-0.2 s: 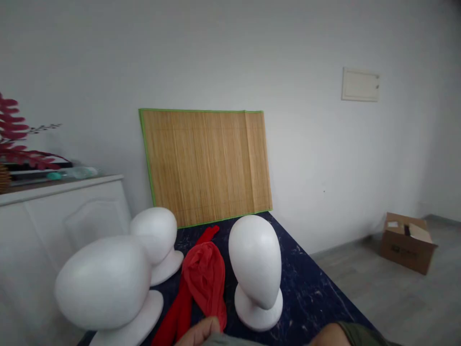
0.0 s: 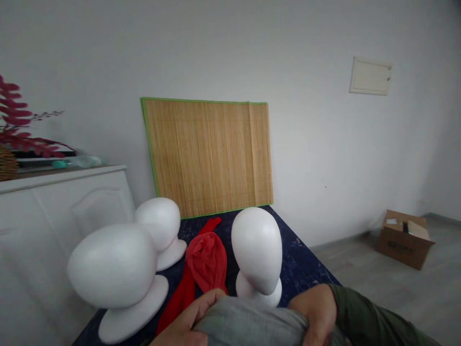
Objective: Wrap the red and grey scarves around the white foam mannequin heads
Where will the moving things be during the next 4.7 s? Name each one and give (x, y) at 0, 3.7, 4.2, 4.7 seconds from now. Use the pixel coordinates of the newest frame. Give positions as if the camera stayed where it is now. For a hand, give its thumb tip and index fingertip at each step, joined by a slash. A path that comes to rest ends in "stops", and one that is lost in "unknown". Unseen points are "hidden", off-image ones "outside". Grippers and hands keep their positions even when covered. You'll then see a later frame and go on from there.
grey scarf: (252, 324) (285, 254) (287, 271) (286, 296)
left hand: outside/(227, 313) (195, 215)/(198, 214) (208, 239)/(204, 245) (219, 249)/(226, 250)
right hand: outside (272, 211)/(270, 216) (310, 244)/(307, 250) outside/(295, 320)

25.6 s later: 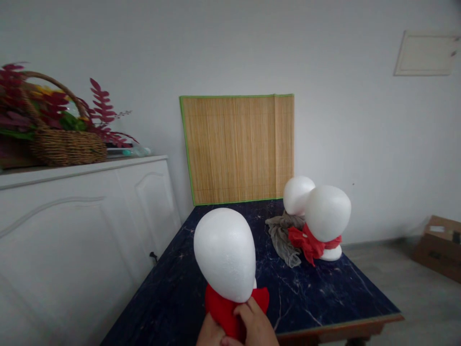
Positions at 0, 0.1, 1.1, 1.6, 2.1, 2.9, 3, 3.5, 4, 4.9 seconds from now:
white foam mannequin head: (328, 217) (328, 217) (327, 217) (318, 209) (316, 199) stops
white foam mannequin head: (225, 258) (225, 258) hidden hidden (256, 253) (342, 246) (342, 247) (342, 251) stops
long deep red scarf: (232, 311) (229, 314) hidden hidden (258, 307) (334, 301) (330, 301) (319, 290) stops
left hand: (238, 319)/(239, 310) (226, 317)/(225, 303) unknown
right hand: (231, 342)/(233, 323) (243, 325)/(238, 320) (326, 254)/(350, 248) (316, 239)/(329, 233) (270, 300)/(273, 267) (350, 293)/(352, 274) (353, 297)/(360, 280) (251, 298)/(240, 286) (247, 305)/(241, 287) (250, 307)/(241, 288)

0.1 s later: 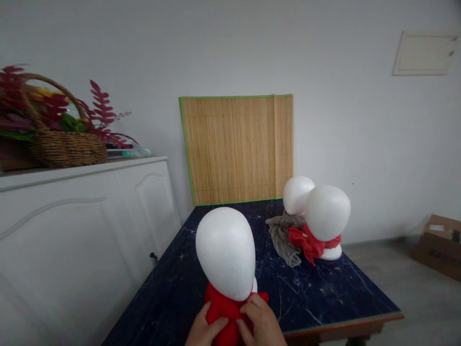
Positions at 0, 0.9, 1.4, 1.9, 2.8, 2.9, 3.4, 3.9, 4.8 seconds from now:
white foam mannequin head: (328, 217) (326, 216) (318, 208) (315, 198) stops
white foam mannequin head: (226, 258) hidden hidden (255, 252) (340, 245) (340, 245) (341, 249) stops
long deep red scarf: (229, 312) hidden hidden (258, 305) (333, 299) (329, 299) (318, 288) stops
right hand: (244, 324)/(238, 318) (326, 253)/(349, 246) (316, 237)/(328, 231) (270, 298)/(273, 266) (349, 291)/(351, 272) (352, 295)/(359, 278) (251, 297)/(240, 285) (247, 304)/(241, 286) (250, 305)/(241, 287)

